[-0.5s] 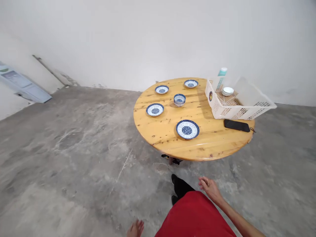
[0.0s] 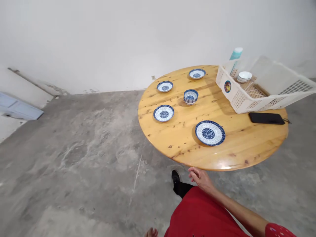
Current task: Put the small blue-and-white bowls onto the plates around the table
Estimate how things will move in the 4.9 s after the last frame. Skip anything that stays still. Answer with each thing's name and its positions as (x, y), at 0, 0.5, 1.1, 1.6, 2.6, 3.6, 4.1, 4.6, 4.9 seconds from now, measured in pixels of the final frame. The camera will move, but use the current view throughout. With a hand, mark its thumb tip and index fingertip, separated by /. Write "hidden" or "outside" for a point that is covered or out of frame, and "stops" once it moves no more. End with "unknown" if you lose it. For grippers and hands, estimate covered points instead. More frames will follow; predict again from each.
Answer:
small blue-and-white bowl: (191, 96) (191, 96) (191, 96) (191, 96) (192, 91) (210, 131) stops
right hand: (191, 174)/(188, 173) (189, 151)/(186, 151) (191, 134)/(190, 138) (194, 101)/(192, 104) (198, 93)/(196, 97) (214, 135)/(213, 140) (214, 134)/(212, 140) (211, 108)/(209, 114) (195, 98)/(194, 102)

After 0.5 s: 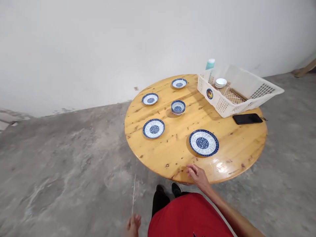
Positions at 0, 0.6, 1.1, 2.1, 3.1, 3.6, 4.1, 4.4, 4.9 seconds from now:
small blue-and-white bowl: (178, 107) (178, 107) (178, 107) (180, 102) (205, 140) stops
left hand: (133, 201)/(136, 202) (144, 128)/(146, 130) (158, 105)/(158, 109) (173, 100)/(172, 103) (196, 133)/(196, 135) (197, 132)/(196, 133) (170, 103)/(171, 106) stops
right hand: (189, 169)/(186, 169) (188, 149)/(187, 152) (183, 113)/(182, 116) (185, 104)/(185, 108) (210, 145)/(210, 150) (209, 144)/(209, 151) (201, 119)/(201, 125) (183, 109)/(184, 113) (182, 108)/(185, 111)

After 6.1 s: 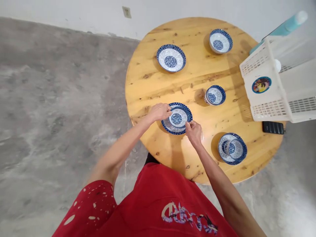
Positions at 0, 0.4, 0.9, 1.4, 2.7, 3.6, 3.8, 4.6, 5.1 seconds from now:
left hand: (171, 113)/(168, 117) (170, 114)/(167, 117) (170, 114)/(168, 115) (146, 104)/(145, 112) unknown
right hand: (187, 123)/(187, 129) (186, 123)/(187, 130) (186, 124)/(186, 130) (194, 136)/(193, 147) (168, 186)/(167, 191) (108, 136)/(108, 143) (111, 122)/(111, 128) (151, 86)/(147, 89) (154, 81)/(148, 83)

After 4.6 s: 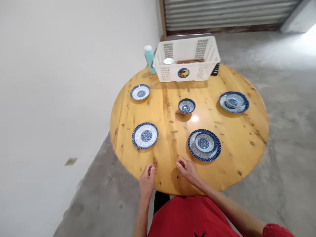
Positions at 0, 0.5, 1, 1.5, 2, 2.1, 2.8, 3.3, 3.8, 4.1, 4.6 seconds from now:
small blue-and-white bowl: (187, 106) (187, 106) (187, 106) (187, 106) (185, 102) (177, 106) (146, 134) stops
left hand: (154, 167)/(156, 167) (152, 140)/(154, 143) (157, 115)/(157, 121) (178, 103)/(176, 108) (172, 101)/(171, 105) (164, 104)/(162, 108) (135, 133)/(132, 137) (135, 130)/(134, 134) stops
right hand: (178, 164)/(180, 168) (171, 159)/(171, 164) (181, 130)/(180, 135) (193, 108)/(193, 113) (189, 106)/(189, 111) (181, 109)/(181, 114) (150, 137)/(150, 143) (147, 137)/(148, 143) (147, 138)/(147, 144) stops

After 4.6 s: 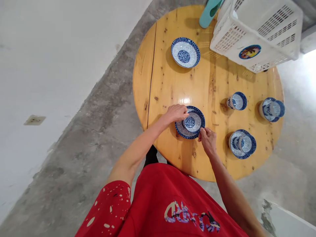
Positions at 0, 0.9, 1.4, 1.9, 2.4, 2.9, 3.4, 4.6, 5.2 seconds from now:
small blue-and-white bowl: (238, 101) (238, 101) (238, 101) (238, 101) (238, 101) (238, 101) (238, 101) (238, 100) (216, 63)
left hand: (188, 115)/(184, 118) (126, 161)/(129, 165) (121, 180)/(124, 182) unknown
right hand: (202, 129)/(200, 137) (198, 167)/(192, 170) (183, 178)/(179, 180) (131, 146)/(132, 151) (123, 121)/(123, 128) (161, 88)/(155, 94) (183, 87)/(176, 91) (233, 106)/(230, 105) (211, 75)/(207, 75)

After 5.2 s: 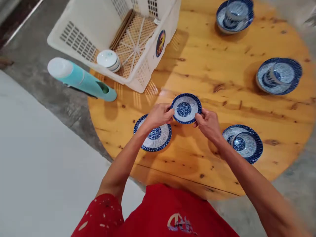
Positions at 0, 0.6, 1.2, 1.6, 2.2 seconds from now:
small blue-and-white bowl: (186, 109) (150, 134) stops
left hand: (173, 111)/(173, 117) (140, 137)/(138, 143) (138, 135)/(136, 141) (132, 133)/(132, 141) (106, 153)/(111, 154)
right hand: (197, 116)/(196, 120) (162, 138)/(164, 142) (157, 138)/(160, 141) (163, 139)/(165, 141) (154, 142)/(160, 147)

